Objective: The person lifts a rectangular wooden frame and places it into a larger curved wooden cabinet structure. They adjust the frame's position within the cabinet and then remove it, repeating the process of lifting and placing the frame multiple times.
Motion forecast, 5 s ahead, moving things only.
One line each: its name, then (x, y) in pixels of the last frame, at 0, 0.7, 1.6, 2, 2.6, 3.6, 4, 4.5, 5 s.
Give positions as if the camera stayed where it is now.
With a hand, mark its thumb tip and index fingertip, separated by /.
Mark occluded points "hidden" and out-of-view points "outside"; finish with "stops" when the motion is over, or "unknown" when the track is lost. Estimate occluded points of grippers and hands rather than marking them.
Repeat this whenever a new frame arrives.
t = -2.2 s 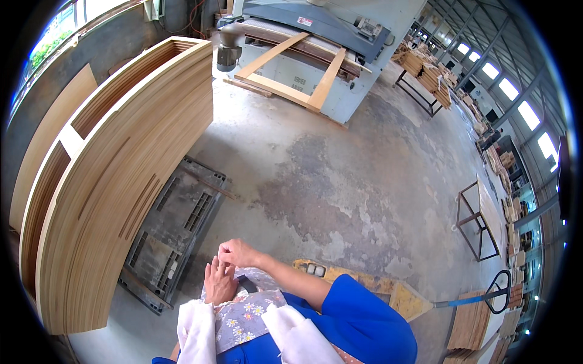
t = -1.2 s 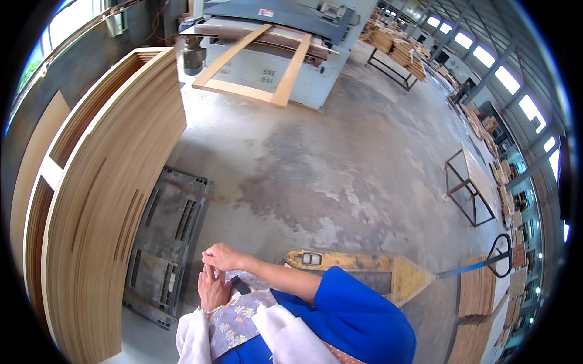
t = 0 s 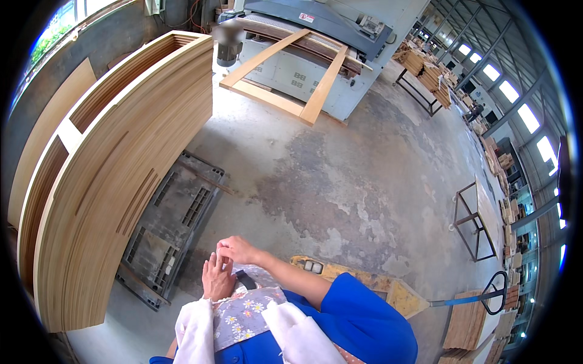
left hand: (233, 277)/(230, 260) (238, 275)/(235, 264) (237, 276)/(233, 263) (237, 277)/(234, 261) (235, 279)/(235, 262) (216, 308)/(209, 293) (219, 308)/(215, 293) (248, 295)/(247, 287) (269, 268)/(267, 264)
right hand: (219, 250)/(221, 255) (226, 250)/(227, 255) (222, 250)/(225, 254) (220, 251)/(216, 255) (222, 253)/(218, 258) (194, 288)/(195, 294) (199, 287)/(200, 293) (234, 266)/(234, 279) (258, 249)/(257, 258)

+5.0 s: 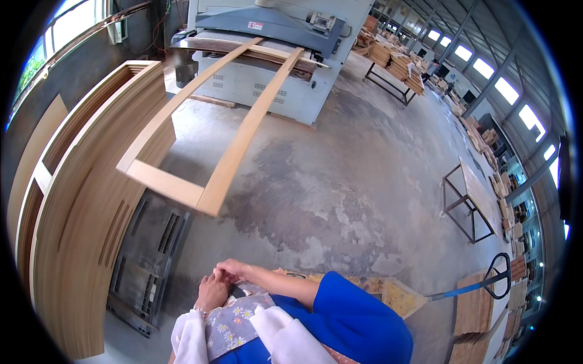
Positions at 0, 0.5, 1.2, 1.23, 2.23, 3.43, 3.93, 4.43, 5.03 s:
left hand: (228, 287)/(227, 284) (237, 275)/(233, 274) (240, 271)/(235, 262) (240, 271)/(235, 261) (242, 273)/(238, 268) (244, 265)/(231, 258) (246, 264)/(239, 261) stops
right hand: (216, 269)/(217, 278) (219, 258)/(221, 268) (221, 256)/(224, 266) (221, 256)/(224, 266) (219, 261)/(223, 270) (227, 253)/(229, 262) (228, 251)/(233, 260) stops

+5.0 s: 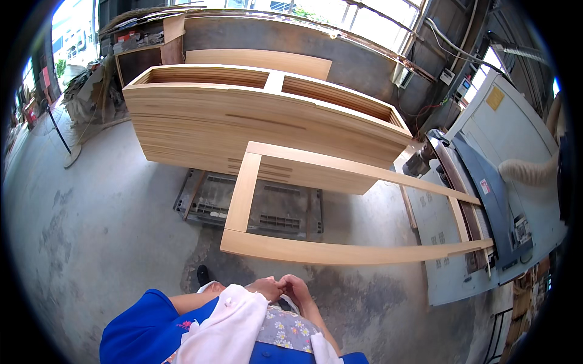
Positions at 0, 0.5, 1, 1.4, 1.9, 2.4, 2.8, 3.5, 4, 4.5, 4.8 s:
rectangular wooden door frame: (357, 211) (357, 211) (357, 211) (357, 211) (357, 211) (357, 211) (359, 214) (351, 217) (282, 230) (245, 150) (238, 110)
left hand: (279, 293)/(282, 287) (280, 293)/(282, 288) (274, 296)/(275, 290) (276, 296)/(280, 291) (280, 289)/(287, 282) (277, 291)/(283, 284) (260, 261)/(266, 240) (147, 232)/(158, 216) (127, 242)/(137, 235) (108, 135)/(115, 133) (121, 102)/(128, 103)
right hand: (286, 279)/(281, 283) (290, 277)/(283, 281) (287, 271)/(279, 277) (286, 269)/(277, 275) (283, 269)/(270, 274) (278, 270)/(267, 273) (280, 269)/(273, 273) (411, 236)/(421, 232) (409, 231)/(415, 235) (377, 174)/(378, 190) (344, 116)/(348, 129)

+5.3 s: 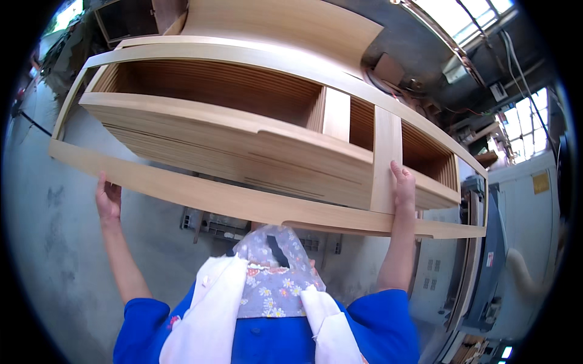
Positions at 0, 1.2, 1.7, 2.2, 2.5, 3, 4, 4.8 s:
rectangular wooden door frame: (282, 135) (277, 100) (277, 107) (279, 107) (275, 112) (253, 118) (234, 109) (224, 100)
left hand: (102, 175)/(108, 168) (133, 126)/(132, 131) (191, 153)/(199, 117) (190, 145)/(196, 129) (190, 149)/(194, 132) (196, 159)/(200, 139) (140, 114)/(114, 130) (119, 130)/(107, 142)
right hand: (393, 161)/(389, 167) (349, 126)/(354, 135) (326, 142)/(360, 136) (325, 145)/(360, 136) (325, 149)/(359, 139) (329, 152)/(360, 144) (330, 151)/(360, 145) (332, 157)/(363, 148)

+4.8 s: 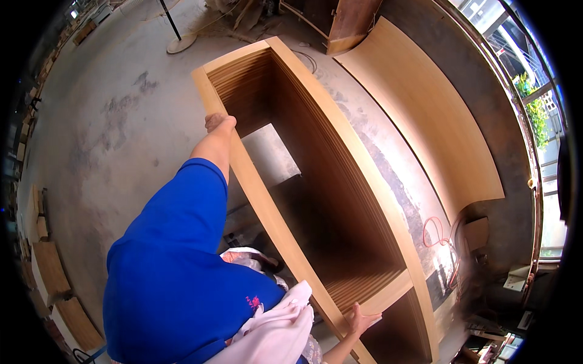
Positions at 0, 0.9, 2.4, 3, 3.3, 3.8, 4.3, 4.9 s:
rectangular wooden door frame: (328, 209) (355, 276) (383, 341) (394, 347) (399, 354) (398, 359) stops
left hand: (228, 124)/(209, 123) (222, 111)/(220, 117) (362, 349)/(385, 343) outside outside outside outside outside
right hand: (356, 305)/(381, 315) (348, 305)/(377, 317) outside outside outside outside outside outside

